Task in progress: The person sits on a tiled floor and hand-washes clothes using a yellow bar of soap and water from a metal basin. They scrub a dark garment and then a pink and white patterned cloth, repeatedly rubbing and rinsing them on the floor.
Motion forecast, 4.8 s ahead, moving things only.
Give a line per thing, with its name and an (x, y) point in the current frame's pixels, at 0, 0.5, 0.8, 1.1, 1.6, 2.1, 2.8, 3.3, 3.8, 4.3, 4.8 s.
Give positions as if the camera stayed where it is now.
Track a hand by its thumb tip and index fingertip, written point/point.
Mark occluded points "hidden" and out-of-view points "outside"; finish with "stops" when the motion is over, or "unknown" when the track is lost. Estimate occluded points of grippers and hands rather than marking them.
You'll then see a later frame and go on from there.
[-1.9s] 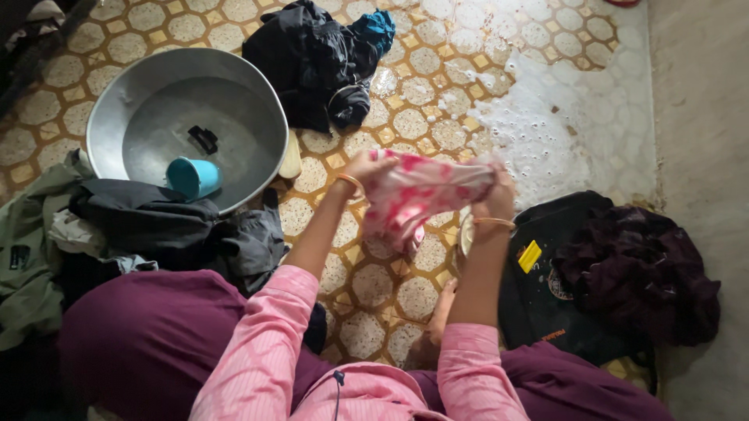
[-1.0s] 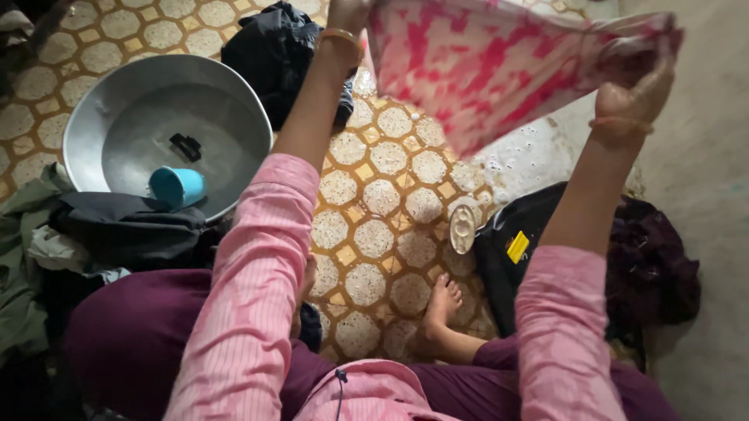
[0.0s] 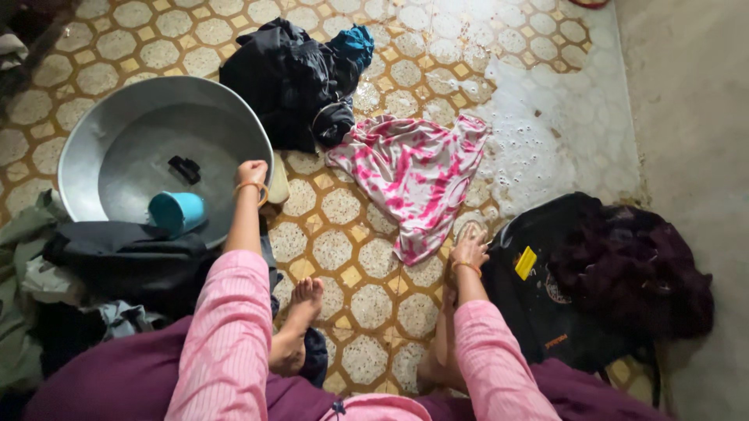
pink and white patterned cloth: (415, 175) (415, 175) (415, 175) (415, 175) (414, 173) (407, 179) (401, 172) (400, 174) (398, 174) (394, 184) (389, 196)
yellow soap bar: (525, 262) (525, 262) (525, 262) (525, 262) (527, 267) (527, 202) hidden hidden hidden hidden hidden
oval cream scrub brush: (469, 234) (462, 268) (463, 274) stops
left hand: (267, 159)/(266, 159) (230, 169)/(239, 173) (350, 135)/(369, 149) (437, 174)/(436, 174) (403, 261)/(406, 260) (391, 254)/(386, 250) (396, 263)/(381, 224) (396, 262)/(380, 224) (397, 262)/(381, 221) (391, 241)/(388, 220) (387, 252)/(388, 233)
right hand: (449, 246)/(473, 221) (453, 262)/(468, 260) (451, 193)/(440, 193) (450, 169)/(440, 169) (521, 266)/(542, 272) (513, 216)/(515, 213) (398, 229)/(394, 211) (408, 211)/(400, 196) (423, 191)/(420, 178) (411, 232)/(420, 214) (446, 217)/(448, 212)

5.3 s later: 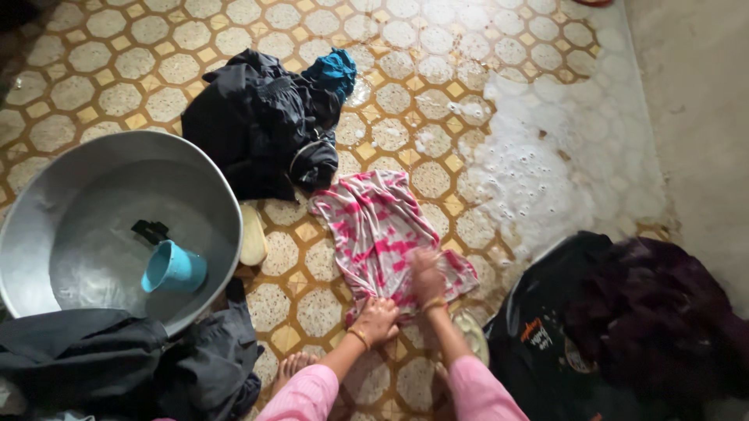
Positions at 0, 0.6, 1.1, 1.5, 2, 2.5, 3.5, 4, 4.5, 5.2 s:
pink and white patterned cloth: (384, 240) (379, 252) (380, 255) (376, 259) (375, 272) (385, 275) (381, 269) (384, 273) (377, 275) (383, 301)
yellow soap bar: hidden (397, 236) (397, 236) (394, 230) hidden hidden (381, 243) (527, 287) (537, 309) (537, 309)
left hand: (395, 330)/(394, 315) (391, 359)/(392, 346) (226, 182)/(238, 184) (253, 174)/(262, 179) (349, 274)/(336, 249) (370, 295)/(361, 297) (370, 286)/(363, 277) (372, 298)/(359, 284) (343, 247)/(322, 230) (393, 259)/(394, 242)
right hand: (415, 274)/(418, 261) (369, 269)/(362, 248) (380, 271)/(387, 249) (396, 240)/(406, 223) (379, 239)/(370, 225) (372, 209)/(370, 190) (386, 253)/(394, 245) (520, 286)/(508, 289) (410, 263)/(452, 265) (393, 276)/(404, 260)

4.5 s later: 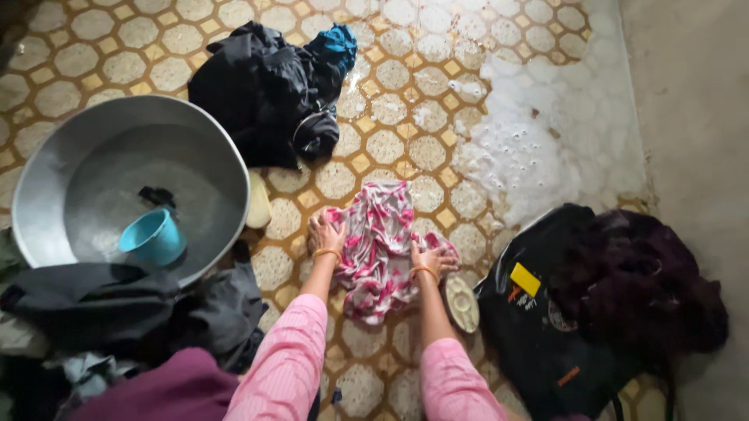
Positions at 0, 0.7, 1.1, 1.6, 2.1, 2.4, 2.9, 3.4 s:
pink and white patterned cloth: (379, 249) (384, 274) (378, 292) (382, 300) (410, 185) (407, 188) (411, 182) (404, 196)
oval cream scrub brush: (461, 303) (461, 303) (461, 303) (461, 303) (466, 299) (463, 297) (463, 284) (464, 285)
left hand: (348, 221)/(328, 205) (395, 234)/(396, 218) (386, 256)/(378, 253) (380, 269)/(371, 264) (379, 266)/(390, 242) (403, 255)/(408, 231) (397, 226)/(399, 222) (385, 261)/(384, 262)
right hand: (411, 237)/(449, 240) (394, 249)/(405, 235) (395, 260)/(402, 260) (399, 268)/(398, 264) (438, 280)/(467, 261) (440, 283)/(462, 261) (446, 268)/(469, 254) (444, 273)/(467, 255)

